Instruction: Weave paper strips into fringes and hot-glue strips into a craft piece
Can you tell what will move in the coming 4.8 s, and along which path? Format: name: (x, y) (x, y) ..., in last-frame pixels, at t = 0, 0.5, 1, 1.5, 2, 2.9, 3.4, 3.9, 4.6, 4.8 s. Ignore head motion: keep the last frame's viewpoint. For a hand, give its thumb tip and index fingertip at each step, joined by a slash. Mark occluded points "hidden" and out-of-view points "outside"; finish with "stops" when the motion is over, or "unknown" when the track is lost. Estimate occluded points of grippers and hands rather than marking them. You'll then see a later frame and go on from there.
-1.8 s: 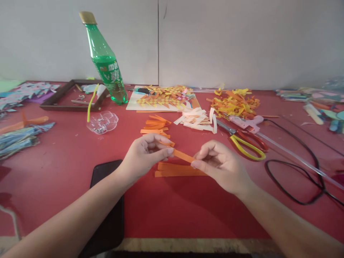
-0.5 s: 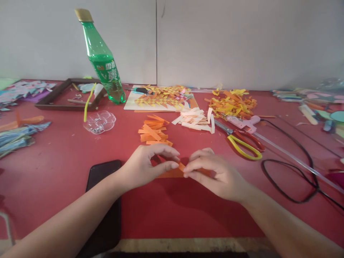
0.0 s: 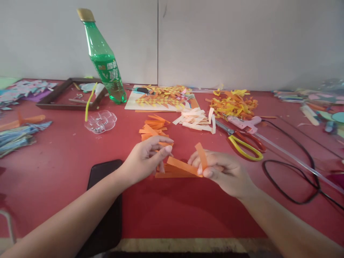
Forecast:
orange paper strip: (189, 168) (186, 165) (180, 166) (181, 164) (182, 161) (182, 154) (174, 145) hidden hidden hidden
orange paper strip: hidden hidden hidden hidden hidden hidden hidden (180, 169) (191, 157) (186, 160)
left hand: (172, 146)/(172, 143) (183, 169)/(178, 154) (177, 158)/(179, 155) (180, 165)/(179, 154) (177, 158)/(175, 149) (174, 150)/(172, 146) (165, 143)/(162, 141) unknown
right hand: (203, 174)/(201, 179) (188, 172)/(198, 172) (185, 174)/(193, 172) (187, 172)/(192, 169) (189, 167)/(193, 160) (193, 157)/(199, 155) (194, 155)/(195, 153) (185, 171)/(189, 174) (196, 174)/(192, 174) (194, 177)/(194, 180)

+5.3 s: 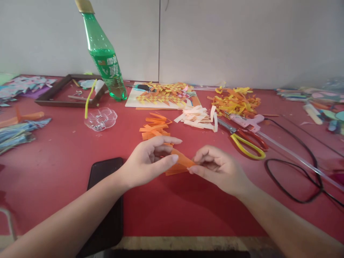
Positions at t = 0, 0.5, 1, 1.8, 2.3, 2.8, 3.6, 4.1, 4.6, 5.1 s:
orange paper strip: hidden hidden hidden hidden (183, 165) (185, 165) (190, 162) (184, 162) (185, 158) (184, 152)
left hand: (178, 157)/(180, 144) (182, 161)/(180, 153) (179, 156)/(176, 153) (175, 149)/(172, 149) (154, 129)/(148, 121) (180, 158)/(178, 147) (178, 156)/(176, 154) (179, 154)/(182, 157) (178, 156)/(175, 159) (174, 149)/(172, 152)
right hand: (191, 168)/(196, 165) (190, 167)/(197, 165) (193, 164)/(197, 160) (196, 156)/(199, 156) (188, 165)/(192, 167) (190, 166)/(190, 167) (196, 166)/(203, 176) (190, 166)/(198, 159) (192, 161)/(198, 154) (194, 155)/(203, 153)

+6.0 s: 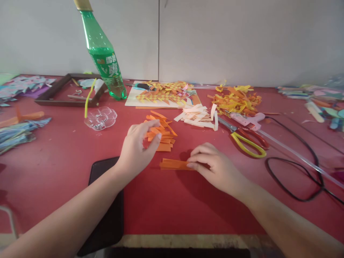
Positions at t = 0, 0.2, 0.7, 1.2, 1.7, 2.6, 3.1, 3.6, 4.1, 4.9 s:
orange paper strip: (183, 164) (185, 162) (184, 160) (186, 169) (184, 157) (187, 154) (184, 149) hidden hidden hidden
orange paper strip: hidden hidden hidden hidden hidden hidden hidden (183, 165) (184, 157) (186, 166)
left hand: (158, 136)/(158, 125) (179, 159)/(178, 149) (179, 166)/(183, 149) (180, 155)/(177, 155) (178, 151)/(184, 148) (179, 153)/(175, 150) (173, 145)/(169, 146) unknown
right hand: (190, 161)/(188, 165) (190, 162)/(187, 165) (194, 168)/(190, 167) (194, 181)/(195, 185) (189, 163)/(196, 163) (195, 157)/(198, 156) (199, 153)/(201, 150) (187, 165)/(192, 168) (193, 160)/(189, 161) (197, 172)/(193, 173)

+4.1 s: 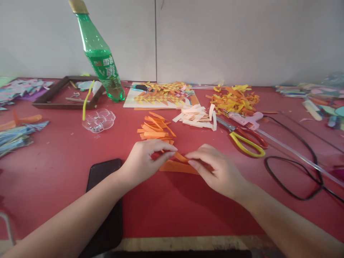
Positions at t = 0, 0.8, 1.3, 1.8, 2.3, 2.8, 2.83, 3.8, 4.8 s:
orange paper strip: (182, 158) (184, 167) (183, 159) (183, 162) (182, 154) (183, 151) (182, 150) hidden hidden
left hand: (174, 154)/(176, 152) (179, 161)/(174, 159) (179, 169)/(181, 150) (180, 160)/(176, 152) (176, 151)/(168, 145) (172, 147)/(166, 141) (171, 145)/(165, 140) (177, 163)/(179, 157) (175, 158)/(178, 155)
right hand: (191, 161)/(188, 162) (196, 173)/(191, 174) (189, 164)/(195, 165) (188, 164)/(197, 164) (193, 158)/(198, 156) (198, 153)/(201, 154) (199, 152)/(201, 154) (189, 164)/(187, 166) (189, 164)/(196, 165)

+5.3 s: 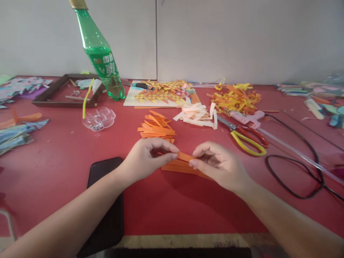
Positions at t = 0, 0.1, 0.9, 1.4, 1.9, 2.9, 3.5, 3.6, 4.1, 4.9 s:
orange paper strip: (184, 157) (184, 156) (184, 152) (183, 152) (165, 133) hidden hidden hidden hidden hidden
orange paper strip: hidden hidden hidden hidden hidden (188, 167) (190, 189) (185, 171) (183, 157) (185, 154)
left hand: (178, 155)/(177, 154) (177, 154)/(177, 150) (176, 151)/(172, 144) (175, 150)/(172, 145) (157, 137)/(159, 134) (178, 154)/(173, 156) (176, 152)/(175, 148) (177, 153)/(174, 151) (172, 156)/(180, 149) (176, 152)/(174, 151)
right hand: (190, 161)/(195, 158) (190, 161)/(195, 158) (194, 155)/(199, 153) (194, 154)/(199, 154) (189, 162)/(192, 156) (190, 168)/(186, 161) (192, 186)/(188, 187) (193, 186)/(198, 189) (193, 160)/(196, 154) (195, 158)/(199, 152)

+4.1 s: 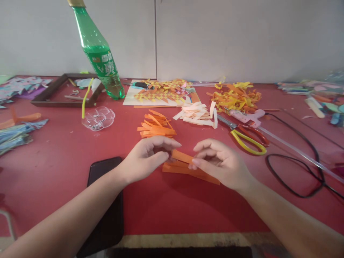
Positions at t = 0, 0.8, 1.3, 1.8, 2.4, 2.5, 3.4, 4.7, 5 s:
orange paper strip: (183, 157) (185, 154) (181, 146) hidden hidden hidden hidden hidden hidden
orange paper strip: hidden hidden hidden (184, 167) (185, 171) (184, 183) (184, 157) (188, 155) (163, 131)
left hand: (172, 155)/(180, 148) (175, 151)/(174, 150) (167, 144)/(166, 144) (160, 137)/(160, 129) (178, 158)/(179, 155) (177, 155)/(177, 153) (179, 158)/(181, 149) (177, 152)/(174, 153) (152, 135)/(152, 130)
right hand: (193, 160)/(196, 154) (195, 157)/(199, 151) (194, 154)/(201, 153) (186, 166)/(192, 169) (193, 171)/(182, 174) (193, 176)/(178, 178) (193, 161)/(200, 160) (200, 154)/(205, 154) (188, 168)/(192, 165)

